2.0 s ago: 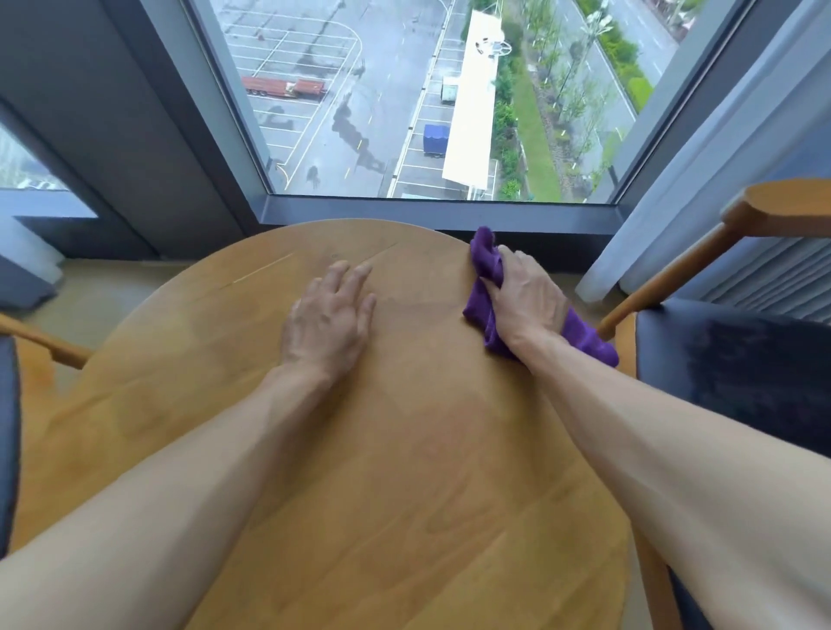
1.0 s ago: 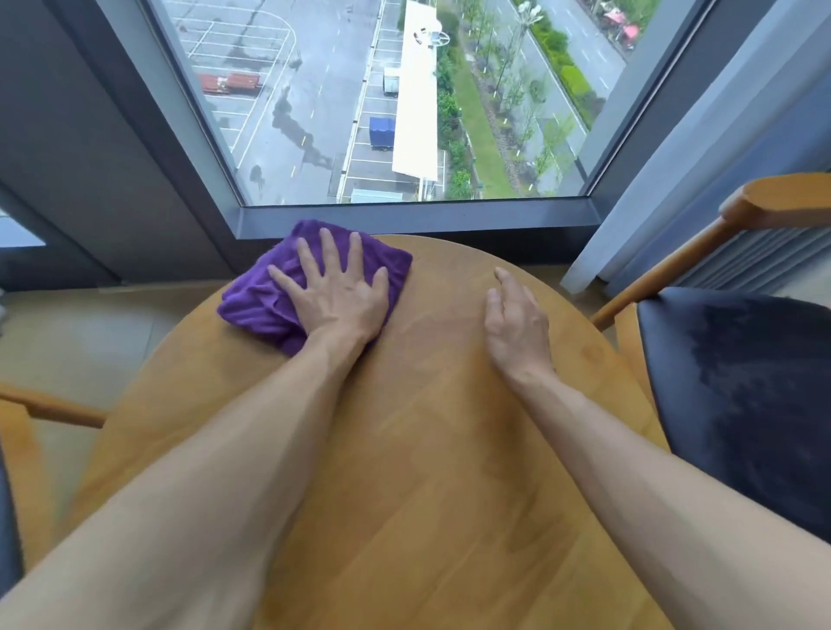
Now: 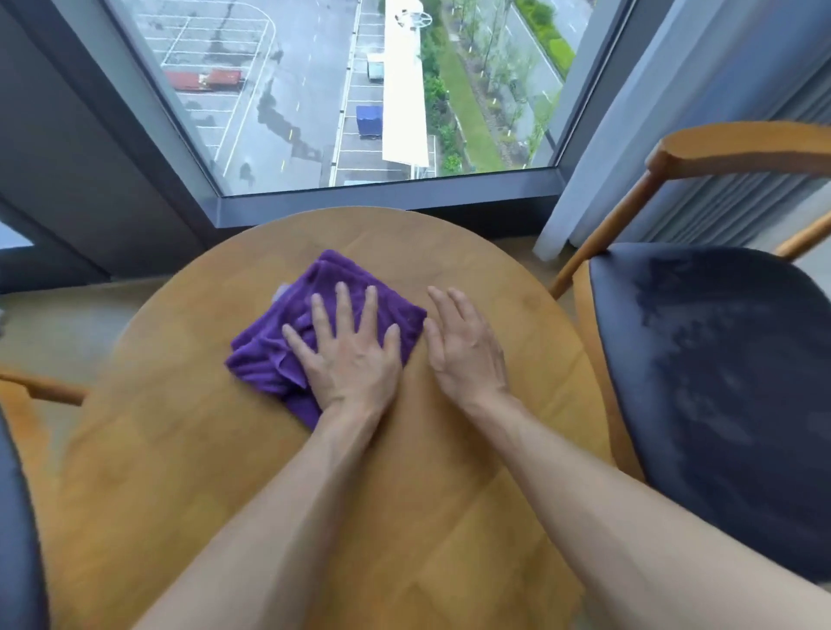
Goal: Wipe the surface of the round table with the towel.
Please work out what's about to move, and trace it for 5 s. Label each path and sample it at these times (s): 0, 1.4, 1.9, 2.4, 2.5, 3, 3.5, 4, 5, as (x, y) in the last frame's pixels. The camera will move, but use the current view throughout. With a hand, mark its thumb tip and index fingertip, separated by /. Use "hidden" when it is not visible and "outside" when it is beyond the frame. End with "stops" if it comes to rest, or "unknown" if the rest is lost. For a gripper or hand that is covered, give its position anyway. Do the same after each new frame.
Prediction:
purple towel: (327, 335) (270, 453) (405, 488) outside outside (345, 553) (213, 394) (435, 321) (346, 492)
left hand: (390, 325)/(368, 287) (301, 485)/(308, 425) (481, 513)/(458, 446) outside/(263, 569) outside/(304, 572) (402, 595)/(399, 509) (287, 361)/(245, 335) (315, 347)/(337, 323) (278, 361)/(276, 342)
right hand: (431, 320)/(433, 288) (405, 369)/(421, 327) (441, 431)/(447, 386) outside/(405, 557) outside/(420, 572) (464, 531)/(469, 468) (422, 377)/(423, 329) (386, 321)/(425, 269) (318, 536)/(315, 451)

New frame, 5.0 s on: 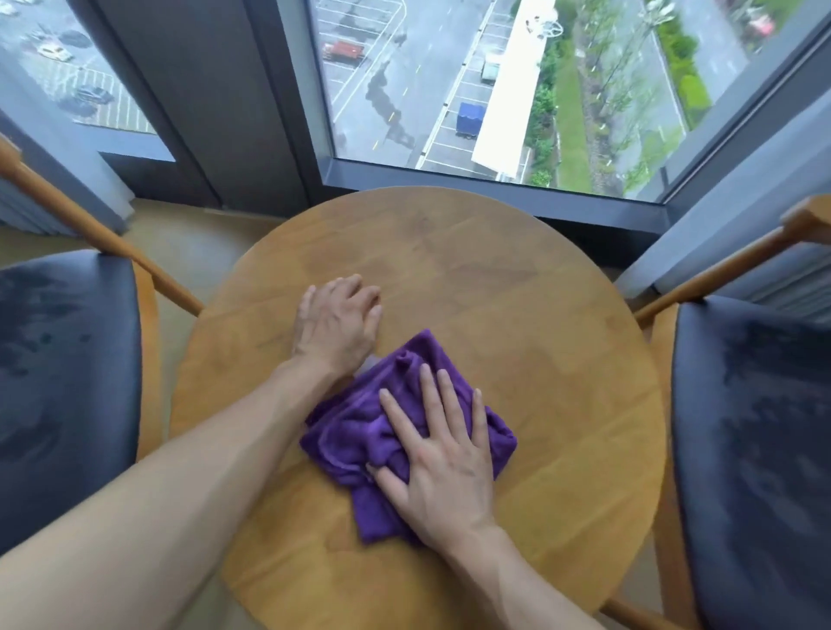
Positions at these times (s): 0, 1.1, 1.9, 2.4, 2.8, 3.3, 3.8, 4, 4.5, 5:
purple towel: (408, 435) (441, 475) (465, 257) (278, 404) (363, 474) (580, 405) (396, 255) (305, 286) (247, 363) (256, 395)
left hand: (376, 305)/(376, 290) (412, 281)/(409, 281) (367, 239)/(366, 235) (331, 285)/(333, 268) (404, 374)/(406, 349) (479, 357)/(476, 332) (275, 298)/(271, 268) (224, 306)/(215, 293) (213, 376)/(187, 354) (202, 391)/(187, 366)
right hand: (374, 463)/(390, 391) (405, 512)/(420, 431) (421, 247)/(458, 216) (224, 424)/(231, 363) (322, 509)/(328, 439) (544, 406)/(573, 357) (352, 257)/(382, 221) (256, 297)/(280, 252) (256, 368)/(306, 310) (265, 390)/(299, 386)

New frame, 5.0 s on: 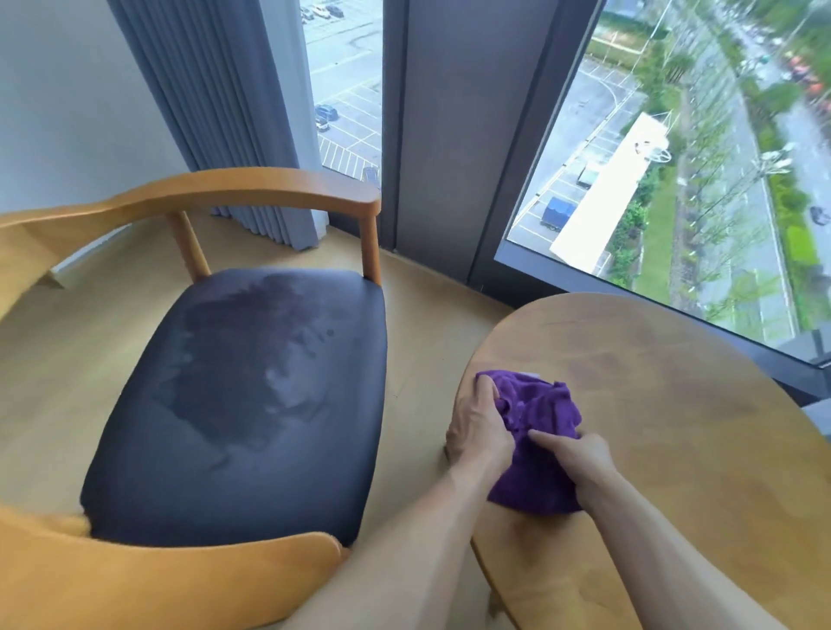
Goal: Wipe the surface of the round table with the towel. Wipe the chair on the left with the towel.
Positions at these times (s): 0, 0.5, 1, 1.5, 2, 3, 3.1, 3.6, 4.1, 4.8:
purple towel: (530, 439) (368, 278) (276, 293) (243, 289) (326, 282) (350, 310) (342, 314) (352, 310) (356, 357) (221, 323)
left hand: (498, 423)/(496, 401) (332, 285)/(334, 263) (289, 292)/(282, 269) (244, 294)/(256, 277) (346, 276)/(350, 268) (363, 328)/(386, 303) (346, 325)/(379, 305) (367, 309)/(389, 296) (355, 372)/(385, 366) (227, 339)/(241, 310)
right hand: (525, 436)/(547, 441) (373, 279)/(395, 278) (303, 293)/(317, 270) (323, 287)/(332, 280) (348, 289)/(343, 285) (407, 295)/(400, 299) (406, 303)/(402, 310) (404, 295)/(397, 298) (397, 299)/(389, 298) (348, 315)/(349, 322)

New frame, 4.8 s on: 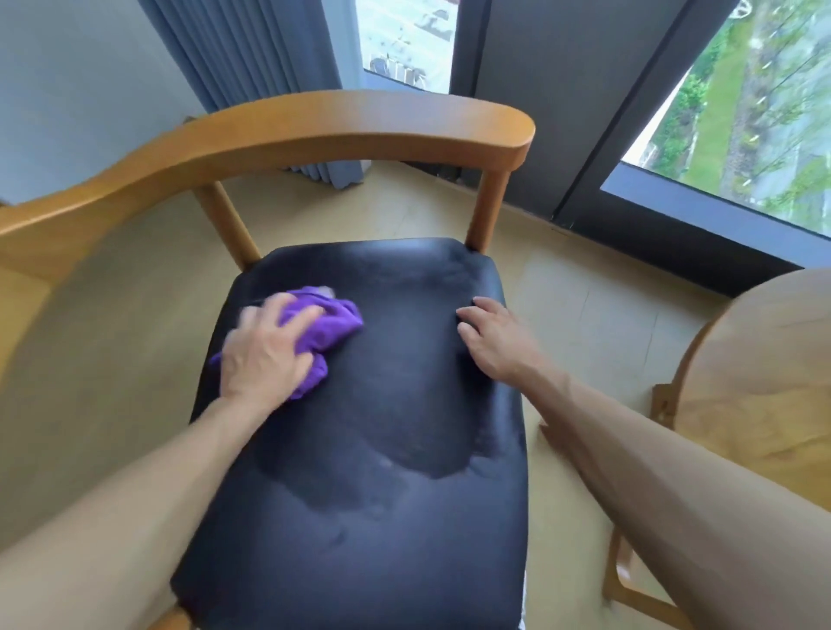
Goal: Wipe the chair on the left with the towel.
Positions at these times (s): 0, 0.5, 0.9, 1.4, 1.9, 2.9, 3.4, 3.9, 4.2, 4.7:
purple towel: (293, 339) (312, 332) (242, 314) (254, 296) (301, 329) (212, 461) (221, 430) (251, 399) (216, 532) (235, 509)
left hand: (305, 360)/(316, 317) (324, 351)/(332, 309) (254, 299)/(264, 280) (245, 270)/(242, 261) (232, 291)/(242, 264) (235, 323)/(254, 313) (215, 329)/(239, 316) (204, 358)/(245, 331) (240, 375)/(244, 335) (249, 392)/(249, 339)
right hand: (469, 319)/(464, 322) (438, 310)/(455, 307) (408, 350)/(455, 313) (406, 348)/(450, 308) (270, 330)/(295, 260) (189, 519)/(171, 496) (202, 464)/(191, 440) (236, 411)/(221, 381) (190, 572)/(170, 568) (190, 541)/(168, 522)

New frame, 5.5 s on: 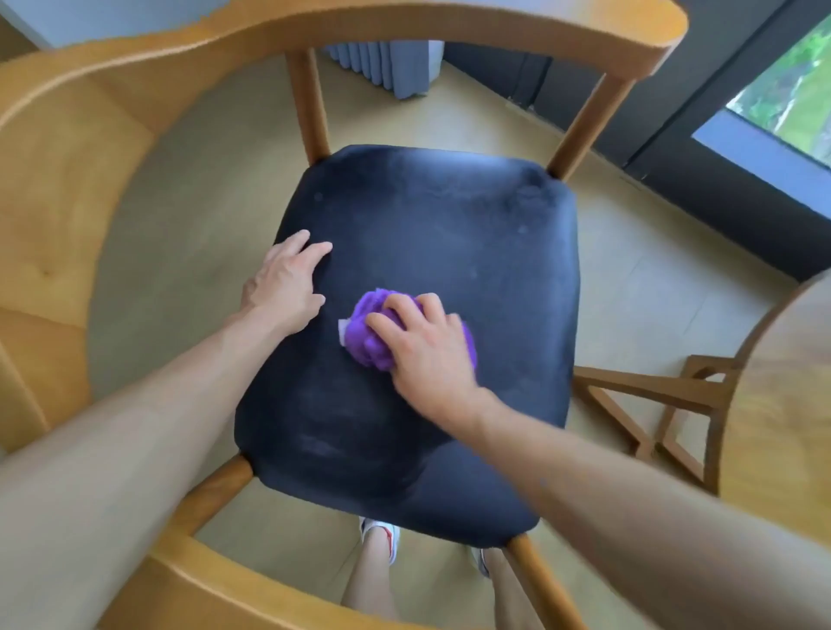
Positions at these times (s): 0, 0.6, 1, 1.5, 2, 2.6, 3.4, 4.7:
purple towel: (404, 338) (416, 383) (422, 352) (472, 525) (494, 508) (538, 475) (568, 270) (508, 291)
left hand: (316, 296)/(323, 244) (434, 407)/(442, 339) (422, 373)/(456, 325) (450, 536)/(486, 537) (492, 554)/(514, 540) (545, 504)/(572, 491) (595, 267)/(589, 239) (410, 202)/(421, 180)
right hand: (396, 357)/(381, 332) (499, 341)/(495, 301) (510, 332)/(502, 315) (520, 335)/(512, 318) (540, 336)/(523, 321) (587, 366)/(569, 350) (657, 367)/(627, 358) (509, 268)/(526, 236)

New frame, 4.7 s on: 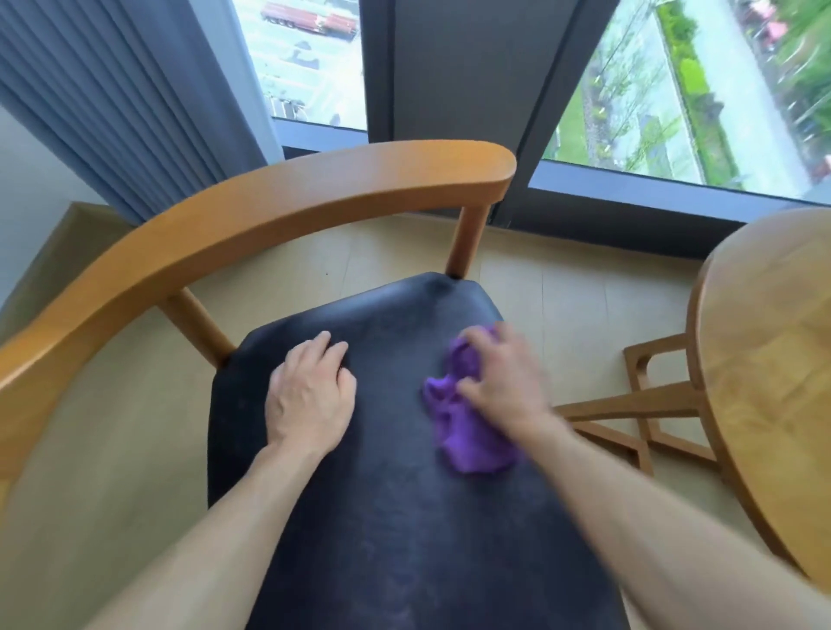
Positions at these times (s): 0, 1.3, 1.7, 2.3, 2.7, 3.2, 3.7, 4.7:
purple towel: (473, 405) (348, 439) (371, 332) (435, 336) (367, 533) (438, 332) (418, 509) (437, 400)
left hand: (339, 367)/(338, 338) (300, 355)/(333, 345) (304, 317)/(325, 317) (305, 329)/(319, 351) (287, 307)/(318, 330) (277, 312)/(312, 328) (309, 331)/(330, 344) (331, 330)/(331, 339)
right hand: (462, 383)/(461, 346) (356, 482)/(333, 448) (363, 367)/(353, 323) (425, 347)/(415, 303) (375, 583)/(336, 567) (436, 361)/(424, 315) (436, 530)/(396, 509) (447, 416)/(416, 391)

